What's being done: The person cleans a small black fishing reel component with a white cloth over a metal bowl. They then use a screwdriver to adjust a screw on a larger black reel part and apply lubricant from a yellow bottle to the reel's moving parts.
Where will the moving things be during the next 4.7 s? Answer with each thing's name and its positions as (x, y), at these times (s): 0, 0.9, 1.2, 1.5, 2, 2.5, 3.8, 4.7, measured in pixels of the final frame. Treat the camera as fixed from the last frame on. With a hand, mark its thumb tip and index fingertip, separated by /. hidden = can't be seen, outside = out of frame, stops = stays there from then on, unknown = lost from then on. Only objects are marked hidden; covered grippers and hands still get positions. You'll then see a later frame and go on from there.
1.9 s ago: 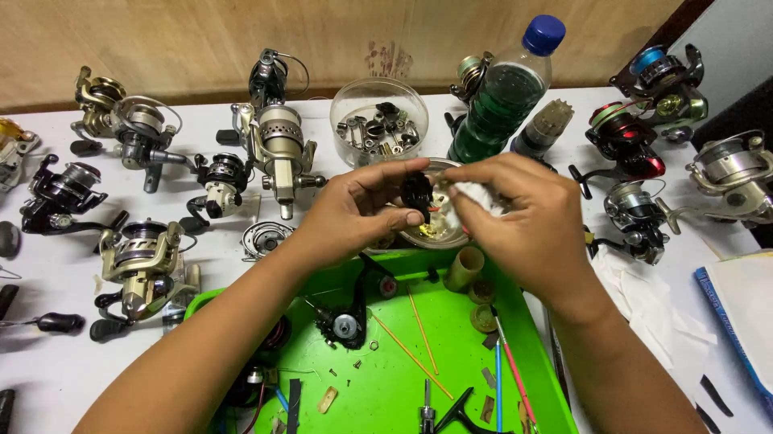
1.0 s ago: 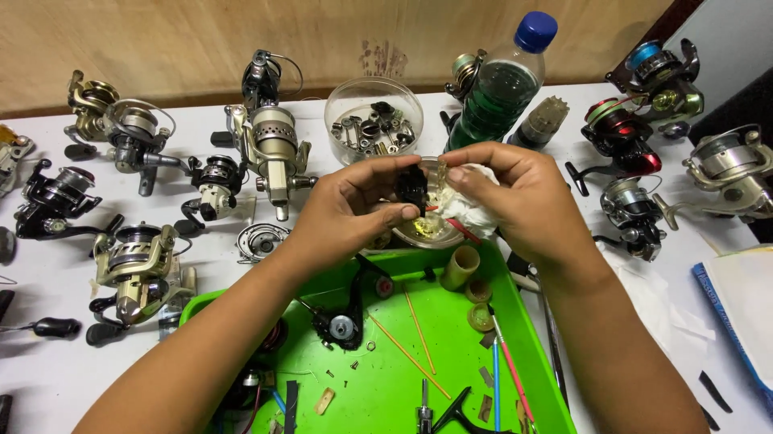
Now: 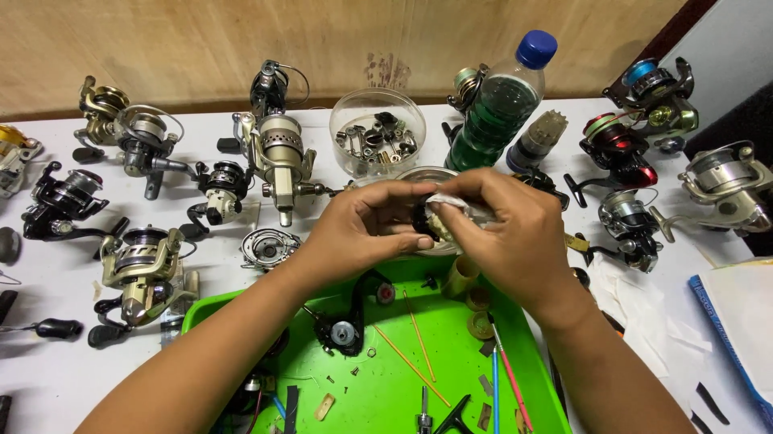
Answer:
crumpled white cloth: (444, 213) (443, 234) (441, 239) (452, 227) (456, 238) (451, 215) (458, 226) (447, 227)
left hand: (427, 247)/(435, 193) (428, 245)/(438, 194) (426, 252)/(433, 204) (429, 249)/(435, 203) (426, 244)/(434, 190) (415, 229)/(425, 181) (419, 239)/(428, 191) (417, 238)/(426, 194)
right hand: (438, 201)/(446, 191) (444, 208)/(428, 198) (438, 215)/(430, 214) (438, 212)/(434, 210) (440, 222)/(435, 198) (451, 217)/(432, 201) (438, 223)/(427, 216) (440, 224)/(429, 218)

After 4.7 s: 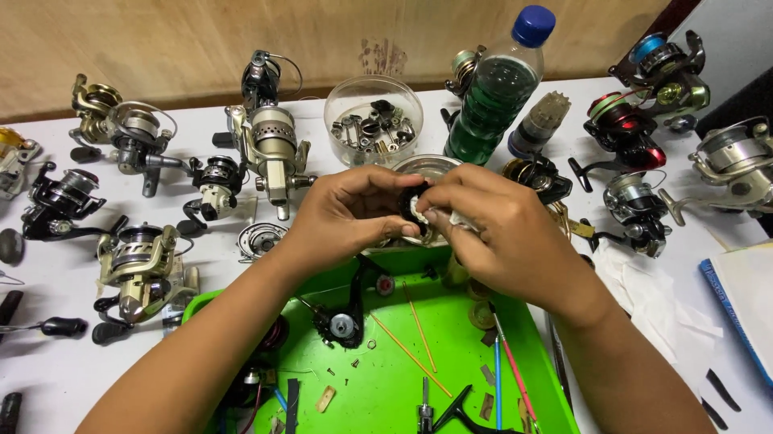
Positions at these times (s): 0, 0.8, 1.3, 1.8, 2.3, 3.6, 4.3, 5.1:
small black reel component: (412, 206) (405, 194) (410, 193) (408, 185) (417, 220) (409, 191) (405, 190) (407, 205)
crumpled white cloth: (440, 217) (468, 186) (448, 191) (469, 178) (428, 201) (443, 204) (455, 199) (458, 187)
left hand: (411, 229)/(419, 183) (408, 221)/(412, 148) (421, 222)/(402, 124) (404, 193)/(409, 158) (416, 205)/(437, 185) (410, 198)/(422, 189) (411, 205)/(423, 171) (400, 192)/(418, 182)
right hand: (432, 215)/(421, 209) (464, 174)/(453, 157) (432, 186)/(430, 176) (445, 180)/(448, 159) (431, 205)/(415, 202) (425, 205)/(412, 192) (428, 204)/(435, 189) (434, 198)/(443, 185)

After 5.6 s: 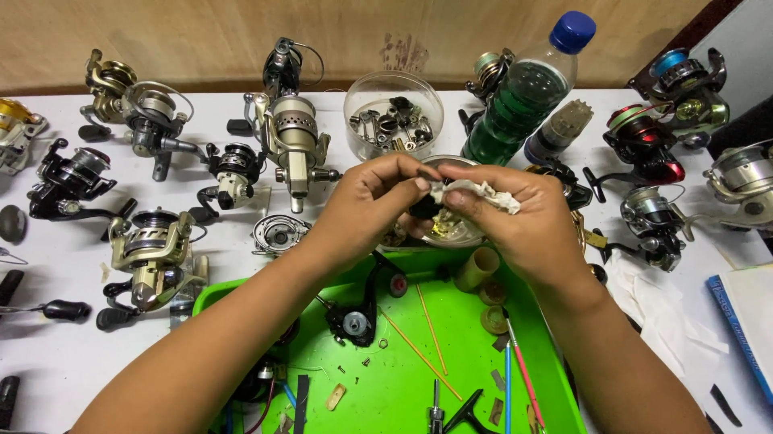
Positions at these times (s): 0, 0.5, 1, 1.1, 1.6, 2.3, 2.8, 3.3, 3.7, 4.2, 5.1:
small black reel component: (424, 203) (425, 191) (428, 174) (425, 174) (421, 158) (435, 175) (441, 172) (440, 170) (441, 172) (441, 161) (434, 175)
crumpled white cloth: (476, 194) (474, 201) (477, 182) (476, 183) (501, 173) (481, 188) (447, 197) (467, 198) (461, 199) (474, 193) (451, 211)
left hand: (428, 183)/(441, 178) (427, 202)/(435, 188) (433, 188)/(435, 155) (435, 186)/(432, 154) (414, 170)/(412, 147) (434, 200)/(436, 164) (439, 196)/(433, 165) (432, 181)/(437, 162) (436, 194)/(436, 159) (435, 191)/(429, 152) (424, 175)/(433, 172)
right hand: (445, 196)/(446, 168) (445, 207)/(444, 181) (458, 178)/(461, 161) (459, 181)/(462, 166) (489, 170)/(496, 137) (460, 185)/(458, 175) (451, 198)/(443, 195) (446, 203)/(466, 143) (443, 200)/(438, 167) (469, 179)/(471, 161) (436, 199)/(438, 188)

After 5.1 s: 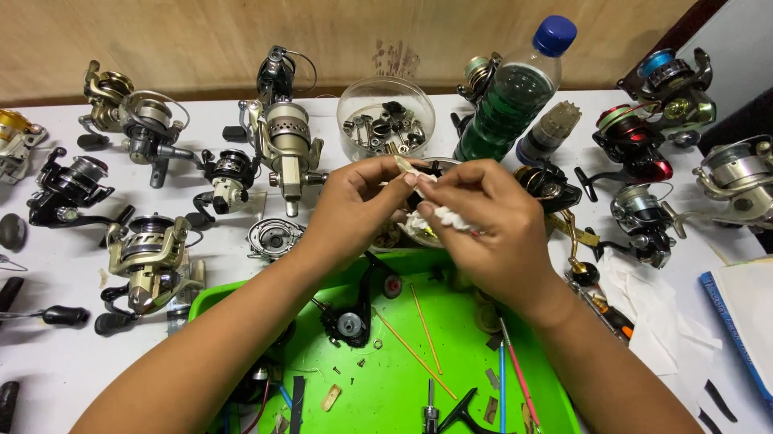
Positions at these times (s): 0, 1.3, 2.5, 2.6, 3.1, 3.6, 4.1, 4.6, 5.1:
small black reel component: (423, 176) (415, 173) (425, 195) (424, 199) (428, 198) (433, 206) (419, 188) (413, 192) (408, 184)
crumpled white cloth: (437, 211) (422, 226) (458, 233) (459, 238) (465, 229) (461, 242) (444, 240) (439, 253) (439, 249)
left hand: (412, 177)/(422, 173) (400, 163)/(400, 163) (414, 195)/(426, 180) (417, 201)/(429, 184) (413, 193)/(425, 175) (427, 208)/(438, 189) (430, 207)/(433, 175) (414, 207)/(420, 188) (415, 204)/(417, 181)
right hand: (423, 200)/(424, 188) (420, 217)/(417, 188) (442, 196)/(447, 192) (442, 202)/(449, 199) (456, 190)/(449, 184) (455, 206)/(446, 188) (440, 199)/(436, 186) (431, 210)/(424, 197) (429, 206)/(431, 195)

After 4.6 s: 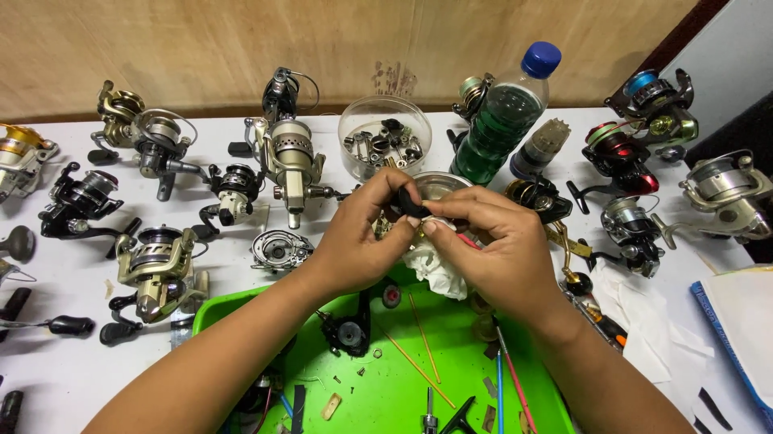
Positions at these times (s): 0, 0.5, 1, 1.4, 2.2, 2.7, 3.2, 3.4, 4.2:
small black reel component: (411, 204) (406, 196) (404, 198) (401, 197) (402, 207) (420, 209) (424, 215) (424, 212) (414, 196)
crumpled white cloth: (436, 260) (436, 257) (439, 258) (443, 255) (439, 258) (463, 266) (464, 265) (467, 267) (472, 242)
left hand: (412, 217)/(417, 200) (413, 215)/(415, 193) (415, 218)/(416, 197) (410, 219)/(412, 197) (416, 211)/(419, 192) (422, 220)/(431, 205) (427, 222)/(435, 207) (427, 221)/(434, 200) (419, 206)/(424, 170)
right hand: (428, 220)/(421, 207) (426, 216)/(428, 205) (434, 221)/(430, 210) (436, 216)/(430, 206) (429, 209)/(425, 214) (449, 219)/(445, 214) (450, 219)/(444, 207) (448, 212)/(443, 209) (457, 192)/(451, 179)

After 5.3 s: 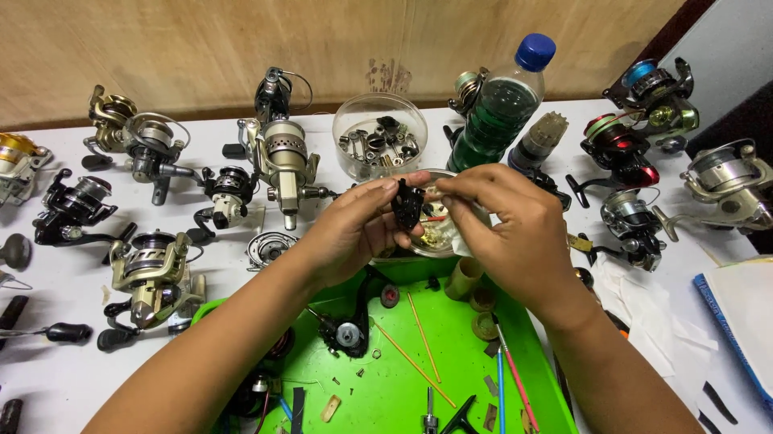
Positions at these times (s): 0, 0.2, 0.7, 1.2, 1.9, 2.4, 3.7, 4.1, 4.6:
small black reel component: (407, 206) (409, 209) (409, 209) (420, 213) (459, 188) (436, 202) (410, 201) (417, 195) hidden
crumpled white cloth: (465, 230) (467, 229) (466, 224) (444, 241) (418, 199) (408, 182) (427, 198) (429, 196) (423, 196)
left hand: (393, 186)/(426, 175) (395, 193)/(424, 177) (392, 191)/(424, 173) (402, 199)/(414, 160) (427, 216)/(417, 202) (410, 202)/(422, 169) (399, 193)/(404, 175) (410, 206)/(419, 177) (410, 197)/(417, 173)
right hand: (448, 192)/(437, 183) (457, 188)/(446, 183) (454, 186)/(446, 174) (444, 210)/(424, 176) (474, 181)/(474, 154) (444, 198)/(442, 169) (438, 205)/(439, 200) (434, 201)/(428, 189) (430, 193)/(424, 184)

